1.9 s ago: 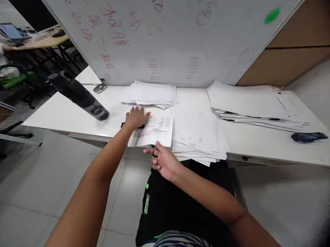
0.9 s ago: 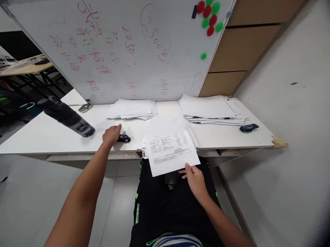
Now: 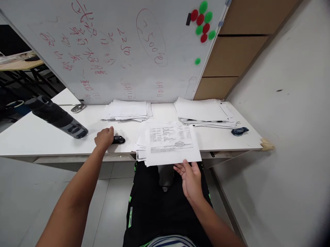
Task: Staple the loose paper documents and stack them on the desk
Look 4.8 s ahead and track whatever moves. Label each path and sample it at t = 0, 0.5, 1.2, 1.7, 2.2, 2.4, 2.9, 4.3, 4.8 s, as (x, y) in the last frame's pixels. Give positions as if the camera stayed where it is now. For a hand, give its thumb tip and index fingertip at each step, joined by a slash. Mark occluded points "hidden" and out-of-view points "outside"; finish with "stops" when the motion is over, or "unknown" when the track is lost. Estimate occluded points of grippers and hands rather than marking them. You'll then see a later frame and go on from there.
printed document with oval stamp: (172, 143) (163, 145) (158, 139) (159, 139) (162, 141) stops
left hand: (112, 128)/(112, 133) (147, 146)/(142, 132) (163, 154)/(173, 145) (166, 151)/(172, 143) (160, 133)/(158, 119) (146, 115)/(140, 109) (140, 111)/(137, 110) (141, 113)/(137, 111) (137, 112)/(135, 110)
right hand: (184, 159)/(185, 153) (186, 166)/(182, 161) (144, 127)/(144, 125) (157, 124)/(161, 127) (192, 126)/(187, 123) (198, 130)/(193, 126) stops

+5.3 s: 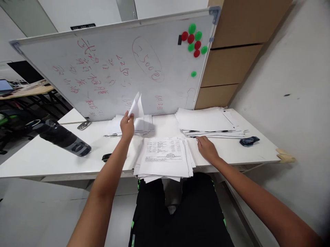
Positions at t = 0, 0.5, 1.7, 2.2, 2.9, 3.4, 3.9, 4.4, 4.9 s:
document with faint printed table: (136, 110) (169, 156) (166, 163) (167, 145) (167, 146) (166, 149) (165, 156) (146, 154) (135, 161)
left hand: (131, 115)/(131, 112) (163, 175)/(168, 163) (145, 177)/(142, 163) (154, 158)/(148, 149) (156, 158)/(155, 152) (153, 158)/(153, 151) (140, 162)/(141, 153) (116, 158)/(115, 152) (116, 159)/(115, 152)
right hand: (200, 141)/(195, 138) (188, 172)/(181, 149) (191, 169)/(188, 155) (185, 154)/(186, 148) (185, 155)/(184, 146) (182, 157)/(182, 148) (184, 164)/(184, 156) (158, 158)/(158, 152) (141, 158)/(143, 153)

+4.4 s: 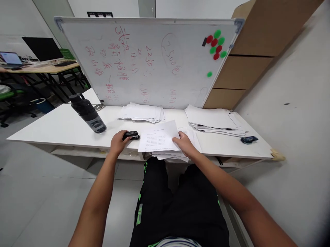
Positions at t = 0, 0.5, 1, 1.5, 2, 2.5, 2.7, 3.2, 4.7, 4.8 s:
document with faint printed table: (159, 137) (148, 143) (145, 143) (150, 144) (158, 139) (165, 138) (177, 136) (174, 146) stops
document with dense text paragraphs: (142, 112) (142, 112) (142, 112) (142, 112) (142, 112) (142, 112) (142, 112) (142, 112) hidden (172, 111)
left hand: (131, 137)/(130, 133) (131, 138)/(130, 133) (132, 129)/(131, 132) (139, 127)/(134, 120) (126, 130)/(128, 136) (126, 130)/(128, 134) (124, 130)/(126, 132) (131, 125)/(131, 125) unknown
right hand: (173, 139)/(172, 135) (156, 138)/(157, 135) (153, 136)/(154, 135) (157, 142)/(156, 138) (167, 130)/(170, 132) (180, 132)/(179, 135) (190, 134)/(188, 136) (201, 135)/(202, 130) (198, 135)/(200, 129) (200, 132)/(200, 127)

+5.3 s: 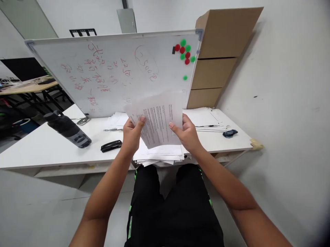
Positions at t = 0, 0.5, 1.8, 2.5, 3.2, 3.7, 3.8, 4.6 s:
document with dense text paragraphs: (157, 121) (159, 129) (164, 137) (166, 143) (133, 143) (128, 149) stops
left hand: (144, 119)/(143, 115) (154, 130)/(154, 127) (149, 146)/(149, 142) (123, 145)/(120, 139) (116, 147)/(114, 141) (116, 134)/(116, 132) (118, 131)/(119, 130) (127, 135)/(125, 133)
right hand: (171, 123)/(171, 114) (169, 134)/(169, 131) (178, 144)/(176, 143) (180, 145)/(178, 144) (144, 142)/(142, 141) (137, 147)/(136, 148) (138, 146)/(137, 148) (137, 149)/(136, 151)

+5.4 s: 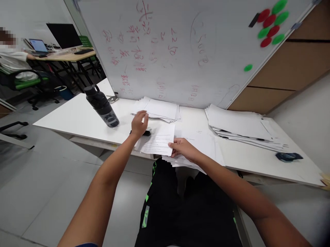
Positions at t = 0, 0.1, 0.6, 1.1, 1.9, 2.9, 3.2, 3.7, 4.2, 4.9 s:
black stapler: (142, 133) (142, 133) (143, 134) (143, 134) (158, 130) stops
document with dense text paragraphs: (157, 140) (156, 141) (171, 130) (176, 128) (185, 150) stops
left hand: (145, 116)/(147, 114) (132, 116)/(137, 112) (139, 131)/(141, 129) (139, 131)/(140, 129) (139, 130)/(140, 129) (162, 116)/(160, 106) (162, 117)/(160, 110) (163, 117)/(159, 111) (175, 118)/(173, 113) (174, 112)/(171, 113)
right hand: (168, 144)/(166, 147) (168, 144)/(166, 146) (184, 130)/(184, 133) (194, 133)/(192, 135) (225, 146)/(227, 142) stops

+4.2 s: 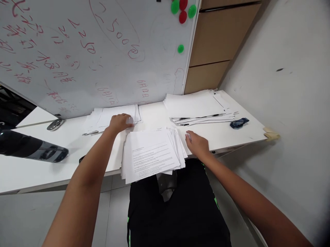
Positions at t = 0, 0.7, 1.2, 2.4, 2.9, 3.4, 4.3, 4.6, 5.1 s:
black stapler: (84, 159) (84, 159) (84, 159) (84, 159) (84, 159) (84, 159) (87, 164) (88, 165) (87, 169)
document with dark header bar: (119, 115) (119, 116) (137, 103) (149, 148) (147, 153) (152, 154) (157, 154) (133, 149) (116, 161)
left hand: (133, 125)/(131, 118) (128, 118)/(128, 120) (112, 113)/(110, 115) (125, 166)/(130, 154) (129, 161)/(131, 153) (127, 167)/(127, 157) (98, 160)/(90, 152) (95, 161)/(91, 155) (92, 163)/(93, 157)
right hand: (187, 135)/(187, 132) (187, 135)/(187, 132) (186, 140)/(184, 134) (173, 157)/(170, 148) (164, 161)/(163, 154) (170, 166)/(168, 155) (172, 161)/(169, 149) (145, 153)/(144, 145) (119, 162)/(122, 154)

